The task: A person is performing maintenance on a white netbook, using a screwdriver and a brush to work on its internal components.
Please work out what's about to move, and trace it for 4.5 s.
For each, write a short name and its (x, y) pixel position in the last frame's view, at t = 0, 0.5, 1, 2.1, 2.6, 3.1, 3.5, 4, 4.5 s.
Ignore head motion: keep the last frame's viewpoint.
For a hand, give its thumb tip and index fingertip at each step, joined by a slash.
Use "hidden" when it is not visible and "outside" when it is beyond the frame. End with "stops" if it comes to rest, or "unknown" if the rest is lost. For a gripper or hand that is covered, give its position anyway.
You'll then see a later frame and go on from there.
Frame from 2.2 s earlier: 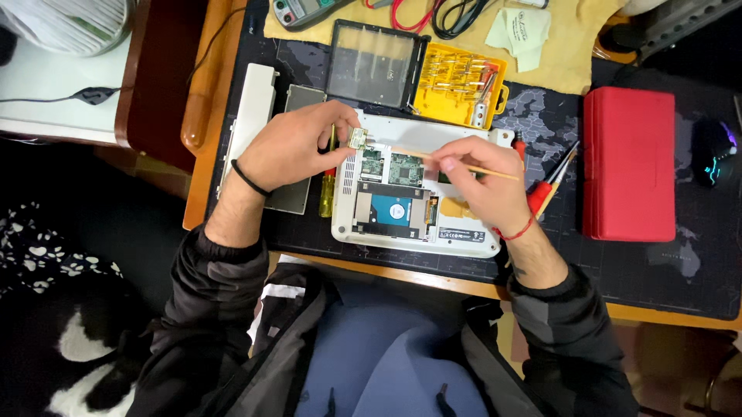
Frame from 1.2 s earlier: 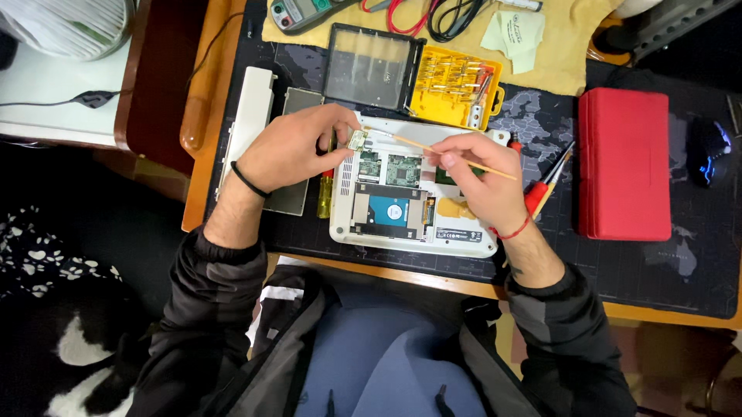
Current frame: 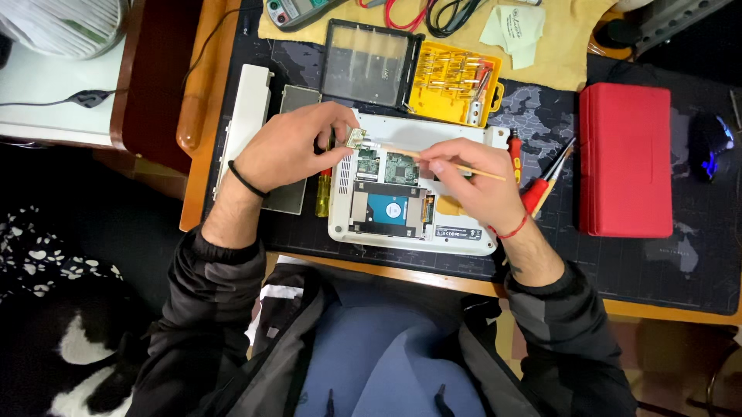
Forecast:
thin wooden-handled brush: (431, 160) (438, 152) (440, 162) (449, 146) (456, 144) (440, 153) (454, 155) (458, 145) (458, 141)
small wireless circuit card: (355, 138) (355, 138) (358, 138) (366, 164) stops
left hand: (344, 150)/(353, 125) (344, 151)/(353, 124) (347, 150)/(355, 124) (355, 170)/(347, 161) (353, 161)/(347, 157) (350, 166)/(345, 151) (351, 166)/(345, 150) (341, 126)/(342, 129) (341, 130)/(347, 120)
right hand: (431, 160)/(421, 155) (442, 150)/(432, 147) (438, 158)/(429, 158) (449, 152)/(448, 144) (453, 142)/(444, 143) (435, 151)/(427, 152) (448, 151)/(439, 154) (451, 140)/(443, 144) (455, 138)/(447, 139)

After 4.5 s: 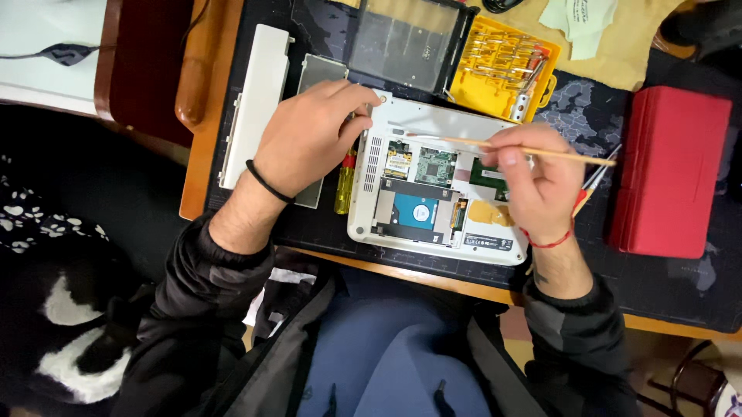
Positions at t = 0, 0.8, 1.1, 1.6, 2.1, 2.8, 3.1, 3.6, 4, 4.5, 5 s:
thin wooden-handled brush: (508, 148) (485, 158) (478, 158) (475, 155) (484, 143) (497, 162) (499, 162) (506, 164) (501, 175) (486, 185) (509, 177)
left hand: (369, 117)/(376, 106) (362, 120)/(380, 91) (365, 119)/(380, 95) (372, 117)/(379, 96) (371, 120)/(380, 98) stops
right hand: (507, 144)/(494, 144) (482, 156)/(466, 158) (475, 153)/(459, 154) (470, 151)/(455, 158) (478, 136)/(462, 138) (490, 156)/(474, 158) (498, 155)/(479, 157) (500, 158)/(482, 161) (494, 169)/(478, 173) (472, 178)/(459, 182) (495, 171)/(484, 175)

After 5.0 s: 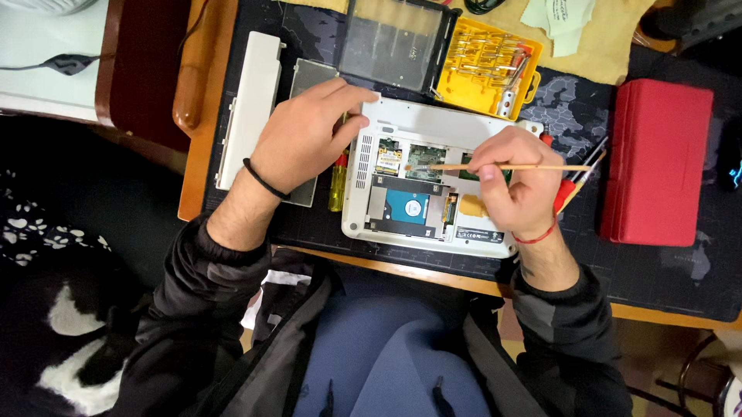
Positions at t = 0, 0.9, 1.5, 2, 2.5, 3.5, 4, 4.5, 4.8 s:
thin wooden-handled brush: (496, 168) (486, 153) (479, 148) (468, 158) (449, 158) (447, 172) (431, 208) (412, 213) (411, 213)
small wireless circuit card: (388, 160) (379, 132) (373, 128) stops
left hand: (359, 119)/(373, 100) (368, 136)/(373, 109) (360, 135)/(382, 119) (354, 132)/(375, 115) stops
right hand: (483, 162)/(472, 168) (481, 147)/(468, 148) (474, 142)/(461, 143) (461, 153)/(450, 155) (447, 156)/(437, 158) (445, 174)/(439, 179) (422, 213)/(417, 198) (404, 213)/(407, 205) (400, 209)/(404, 199)

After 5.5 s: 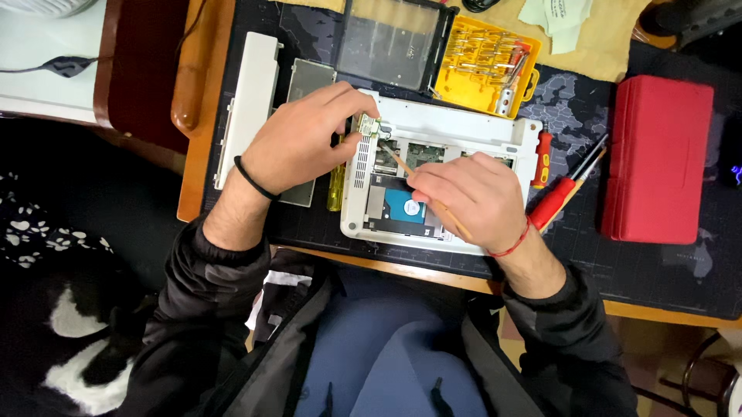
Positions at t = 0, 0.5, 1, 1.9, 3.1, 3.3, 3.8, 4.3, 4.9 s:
thin wooden-handled brush: (425, 191) (432, 176) (445, 175) (418, 197) (419, 213) (445, 171) (465, 105) (452, 123) (454, 133)
right hand: (421, 199)/(409, 182) (431, 186)/(422, 175) (436, 177)/(428, 171) (406, 206)/(407, 192) (403, 217)/(407, 206) (444, 181)/(438, 175) (460, 98)/(446, 111) (440, 119)/(430, 129) (438, 130)/(427, 136)

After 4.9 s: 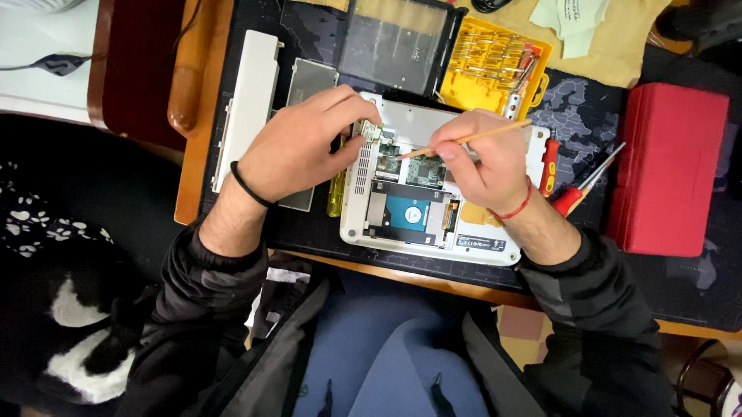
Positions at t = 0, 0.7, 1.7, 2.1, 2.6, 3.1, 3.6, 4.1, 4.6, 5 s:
thin wooden-handled brush: (458, 141) (460, 140) (454, 156) (459, 174) (446, 176) (452, 176) (440, 182) (465, 164) (468, 136) (459, 141)
right hand: (441, 138)/(430, 143) (444, 134)/(430, 142) (442, 157)/(430, 159) (445, 182)/(430, 174) (431, 180)/(417, 172) (442, 184)/(423, 175) (431, 190)/(414, 178) (452, 169)/(435, 168) (451, 136)/(434, 144) (441, 143)/(425, 149)

